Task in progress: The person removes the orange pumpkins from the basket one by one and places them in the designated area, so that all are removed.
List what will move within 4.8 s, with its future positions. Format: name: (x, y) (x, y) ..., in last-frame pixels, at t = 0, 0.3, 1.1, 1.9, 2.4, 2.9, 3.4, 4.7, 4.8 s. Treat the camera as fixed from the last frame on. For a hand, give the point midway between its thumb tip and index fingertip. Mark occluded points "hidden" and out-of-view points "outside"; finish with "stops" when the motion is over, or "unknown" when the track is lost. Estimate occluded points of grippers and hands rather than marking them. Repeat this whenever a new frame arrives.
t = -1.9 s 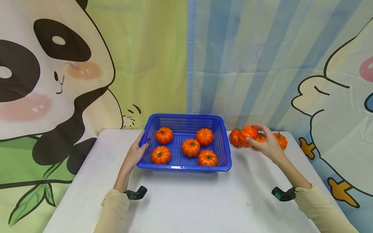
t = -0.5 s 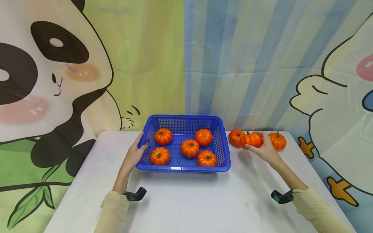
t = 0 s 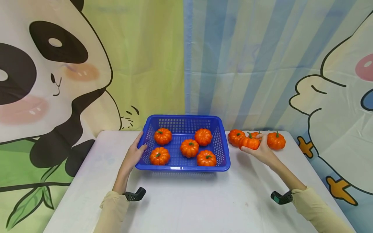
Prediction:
small orange pumpkin: (250, 144) (248, 145) (240, 153) stops
right hand: (250, 141) (248, 141) (239, 153) (241, 150) (228, 154) (212, 172) (206, 176) (168, 140) (165, 137)

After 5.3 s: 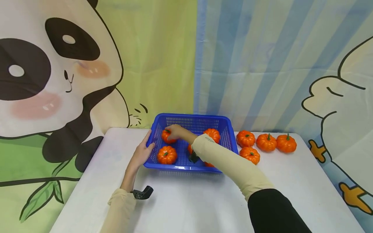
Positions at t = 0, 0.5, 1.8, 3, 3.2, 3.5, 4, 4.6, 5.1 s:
small orange pumpkin: (170, 136) (169, 136) (177, 136) (257, 160) (270, 161) (278, 162) (275, 164) stops
right hand: (164, 134) (164, 135) (171, 135) (254, 156) (269, 158) (279, 159) (277, 162) (278, 161) (277, 158)

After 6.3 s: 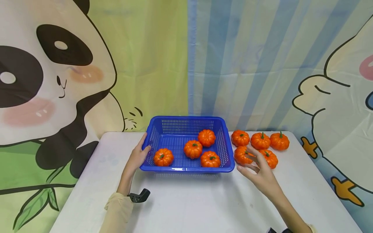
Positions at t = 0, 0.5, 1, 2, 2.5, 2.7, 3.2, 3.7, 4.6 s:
small orange pumpkin: (206, 138) (206, 138) (206, 138) (205, 138) (212, 130) (227, 132) (264, 140) (279, 143) (288, 149)
right hand: (242, 157) (224, 155) (200, 134) (197, 138) (208, 130) (223, 132) (260, 137) (278, 139) (290, 147)

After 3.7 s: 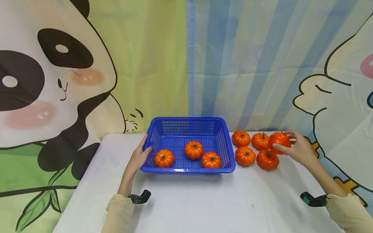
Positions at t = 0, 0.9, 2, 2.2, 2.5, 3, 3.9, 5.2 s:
small orange pumpkin: (280, 143) (289, 149) (293, 154) (293, 157) (292, 159) stops
right hand: (279, 139) (290, 147) (296, 155) (294, 157) (293, 160) (292, 160) (254, 160) (186, 152)

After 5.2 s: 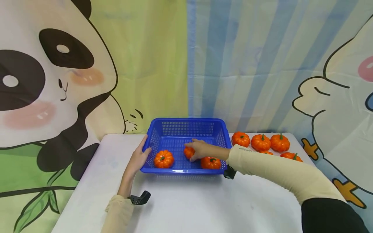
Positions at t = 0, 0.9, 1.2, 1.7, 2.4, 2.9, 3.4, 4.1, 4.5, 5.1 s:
small orange pumpkin: (192, 151) (191, 146) (193, 145) (211, 164) (251, 171) (260, 179) (253, 179) (250, 180) (250, 183) (250, 183)
right hand: (185, 153) (184, 147) (187, 145) (205, 165) (246, 168) (259, 178) (251, 178) (250, 178) (255, 175) (243, 181)

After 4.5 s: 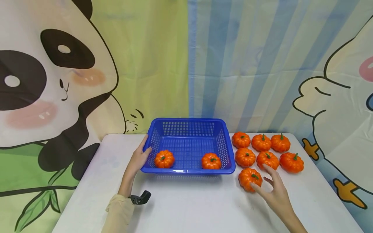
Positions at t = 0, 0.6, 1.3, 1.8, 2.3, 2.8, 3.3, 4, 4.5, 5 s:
small orange pumpkin: (164, 159) (164, 159) (164, 159) (164, 159) (164, 159) (164, 160) (164, 160) (167, 155) (183, 143) (199, 136)
right hand: (255, 175) (243, 181) (190, 174) (162, 152) (157, 155) (155, 156) (154, 158) (158, 152) (177, 137) (195, 126)

